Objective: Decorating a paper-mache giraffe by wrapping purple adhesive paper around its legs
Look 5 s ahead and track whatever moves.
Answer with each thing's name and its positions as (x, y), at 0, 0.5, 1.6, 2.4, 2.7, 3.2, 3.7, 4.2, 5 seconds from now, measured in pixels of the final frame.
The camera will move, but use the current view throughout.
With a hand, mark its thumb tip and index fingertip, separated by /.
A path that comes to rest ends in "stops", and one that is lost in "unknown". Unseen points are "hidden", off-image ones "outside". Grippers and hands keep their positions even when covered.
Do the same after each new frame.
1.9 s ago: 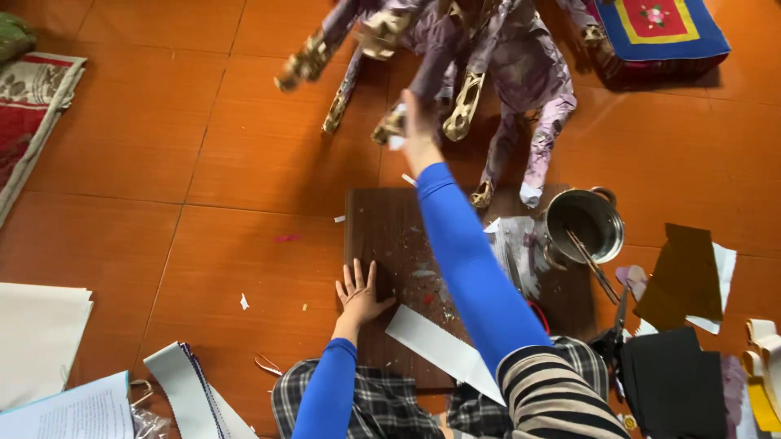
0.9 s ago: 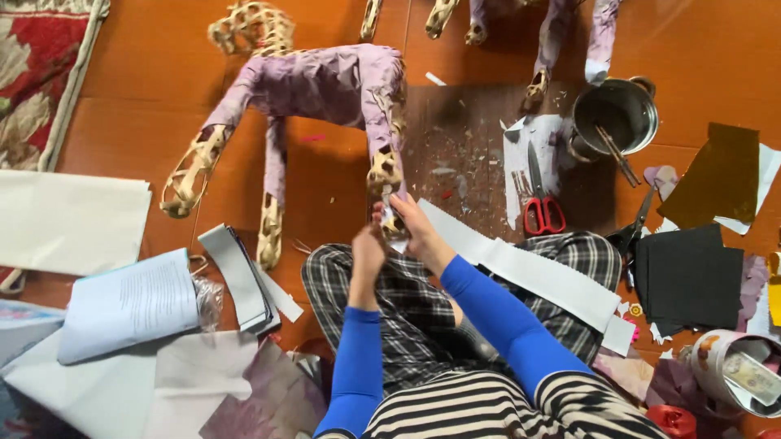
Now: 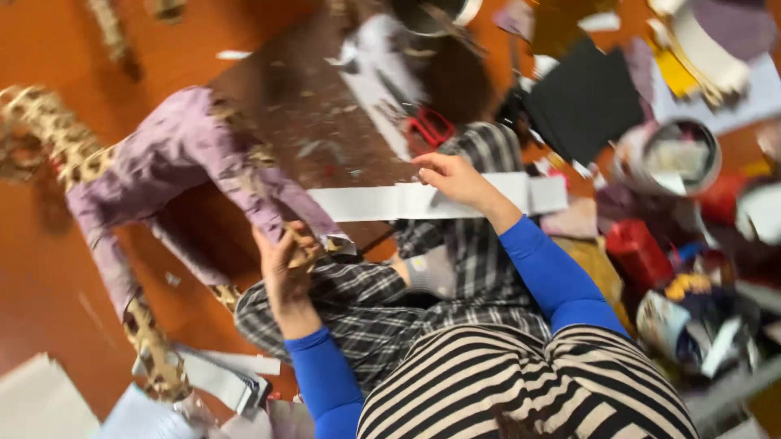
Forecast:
paper-mache giraffe with woven bamboo frame: (161, 156) (183, 119) (183, 121) (183, 121) (183, 121) (183, 121) (183, 121) (293, 165) (287, 169)
black paper sheet: (583, 100) (583, 100) (591, 94) (667, 93) (456, 188) (407, 227) (346, 240) (336, 216) (336, 216)
left hand: (291, 231)/(261, 217) (268, 233)/(295, 212) (357, 245)/(362, 238) (358, 248)/(364, 241) (381, 248)/(383, 231) (377, 255)/(346, 235) (297, 272)/(294, 253) (310, 261)/(313, 240) (318, 254)/(316, 231)
right hand: (419, 176)/(407, 164) (647, 410)/(607, 421) (571, 134)/(575, 135) (657, 110)/(656, 119) (492, 191)/(486, 179) (437, 207)/(422, 193) (376, 233)/(359, 201) (315, 266)/(310, 262) (322, 260)/(314, 260)

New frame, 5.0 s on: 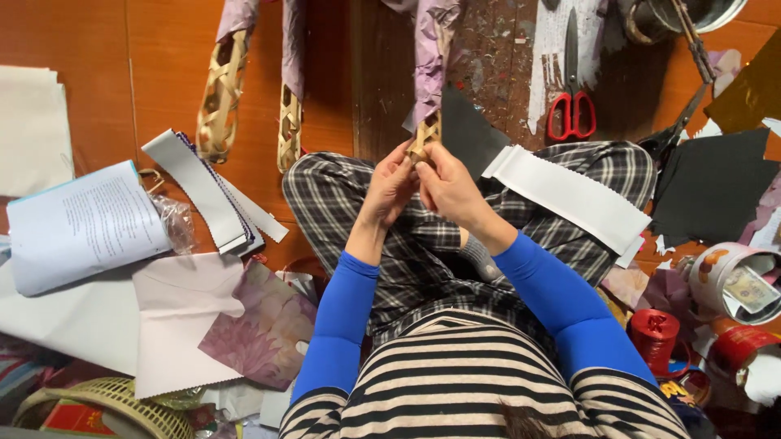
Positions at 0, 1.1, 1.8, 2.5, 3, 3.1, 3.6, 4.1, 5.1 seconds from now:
paper-mache giraffe with woven bamboo frame: (431, 55) (429, 49) (429, 49) (430, 45) (431, 49) (428, 50) (430, 49) (430, 48) (431, 36)
black paper sheet: (467, 134) (404, 166) (395, 144) (423, 147) (430, 153) (430, 154) (432, 152) (429, 150) (423, 160)
left hand: (411, 159)/(416, 136) (361, 155)/(353, 152) (373, 165)/(390, 152) (429, 126)/(390, 101) (447, 129)/(403, 72) (443, 131)/(404, 74) (446, 138)/(403, 82) (443, 132)/(409, 86) (448, 134)/(423, 90)
right hand: (421, 167)/(412, 161) (445, 142)/(448, 136) (440, 163)/(436, 161) (428, 132)/(433, 124) (451, 128)/(447, 126) (476, 137)/(467, 135) (426, 157)/(436, 163) (431, 167)/(435, 154) (432, 137)/(427, 131)

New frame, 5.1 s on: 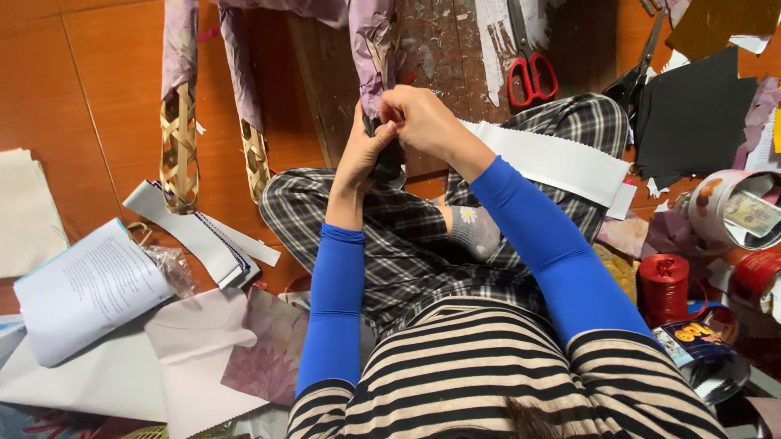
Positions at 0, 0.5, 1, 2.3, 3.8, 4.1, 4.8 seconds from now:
paper-mache giraffe with woven bamboo frame: (366, 30) outside outside outside (375, 42) stops
purple paper strip with white backing: (543, 161) (520, 162) (525, 161) outside (444, 137) (466, 135) (470, 124)
left hand: (405, 122)/(374, 85) (385, 114)/(377, 99) (383, 116)/(374, 99) (401, 115)/(386, 97) (339, 182)/(362, 160) (371, 149)/(370, 150) (358, 148)/(361, 152)
right hand: (391, 129)/(384, 124) (435, 133)/(443, 108) (435, 108)/(444, 106) outside (385, 160)/(360, 150) (411, 170)/(383, 142) (415, 160)/(416, 157)

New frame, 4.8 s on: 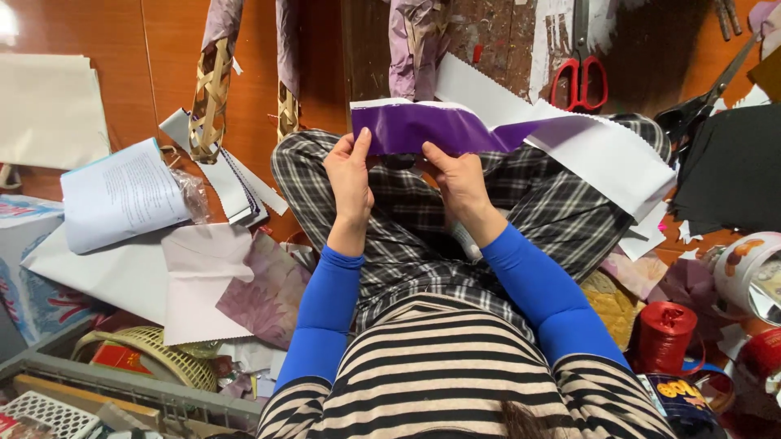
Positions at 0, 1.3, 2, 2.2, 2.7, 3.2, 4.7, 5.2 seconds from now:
paper-mache giraffe with woven bamboo frame: (412, 34) (410, 9) outside outside outside outside outside outside
purple paper strip with white backing: (470, 132) (482, 135) (507, 134) (526, 120) (468, 80) (277, 8) (443, 66) (448, 100)
left hand: (367, 129)/(370, 133) (428, 140)/(392, 101) (418, 141)/(391, 108) (420, 141)/(398, 102) (404, 143)/(357, 104) (379, 40)/(405, 17) (415, 127)/(394, 108) (417, 125)/(395, 103)
right hand: (425, 152)/(428, 149) (418, 143)/(424, 146) (412, 142)/(416, 115) (395, 109)/(412, 101) (382, 112)/(388, 112) (382, 134)/(415, 87) (427, 114)/(423, 121) (470, 115)/(464, 110)

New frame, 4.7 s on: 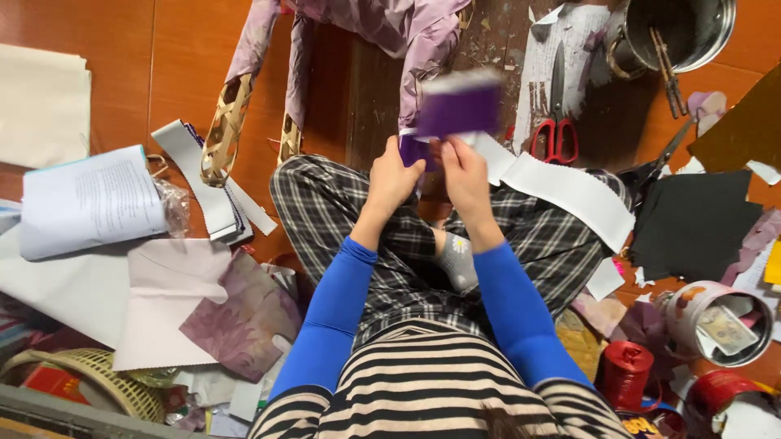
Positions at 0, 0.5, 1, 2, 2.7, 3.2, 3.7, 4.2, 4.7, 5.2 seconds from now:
paper-mache giraffe with woven bamboo frame: (384, 18) (384, 19) (389, 21) (389, 13) (388, 6) (374, 2) outside outside outside (380, 1)
purple paper strip with white backing: (454, 112) (454, 142) (475, 126) (410, 161) (520, 129) (462, 141) (401, 143) (395, 142) (447, 118) (448, 123)
left hand: (422, 162)/(403, 144) (425, 160)/(404, 139) (406, 153)/(392, 129) (389, 171)/(378, 186) (460, 153)/(453, 100) (422, 152)/(392, 117) (428, 163)/(394, 109) (395, 55)/(352, 11) (423, 114)/(397, 82) (428, 130)/(395, 91)
right hand: (439, 151)/(433, 158) (476, 156)/(470, 152) (386, 137)/(390, 141) (393, 139)/(394, 126) (430, 142)/(427, 173) (434, 155)/(428, 164) (409, 89)/(390, 116) (408, 121)/(442, 91) (437, 117)/(431, 124) (470, 117)/(468, 120)

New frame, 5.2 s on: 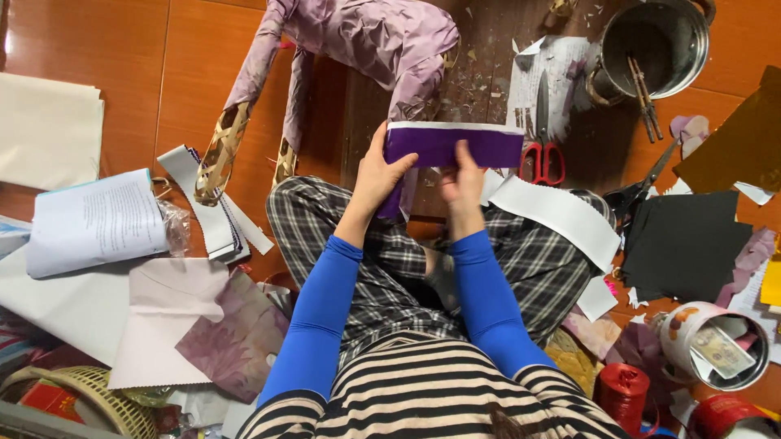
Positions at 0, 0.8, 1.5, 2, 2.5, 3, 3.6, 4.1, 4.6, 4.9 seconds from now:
purple paper strip with white backing: (439, 146) (416, 146) (400, 132) (435, 106) (436, 106) (420, 122) (424, 125) stops
left hand: (419, 154)/(387, 117) (419, 162)/(391, 124) (436, 153)/(408, 97) (445, 162)/(435, 145) (426, 144)/(425, 99) (433, 152)/(395, 105) stops
right hand: (462, 141)/(461, 144) (428, 131)/(423, 141) (416, 97)/(389, 95) (456, 116)/(451, 105) (450, 95)/(448, 98) (442, 86)/(442, 95) (449, 80)/(469, 77) (454, 82)/(461, 66) (450, 75)/(456, 65) (453, 77)/(455, 69)

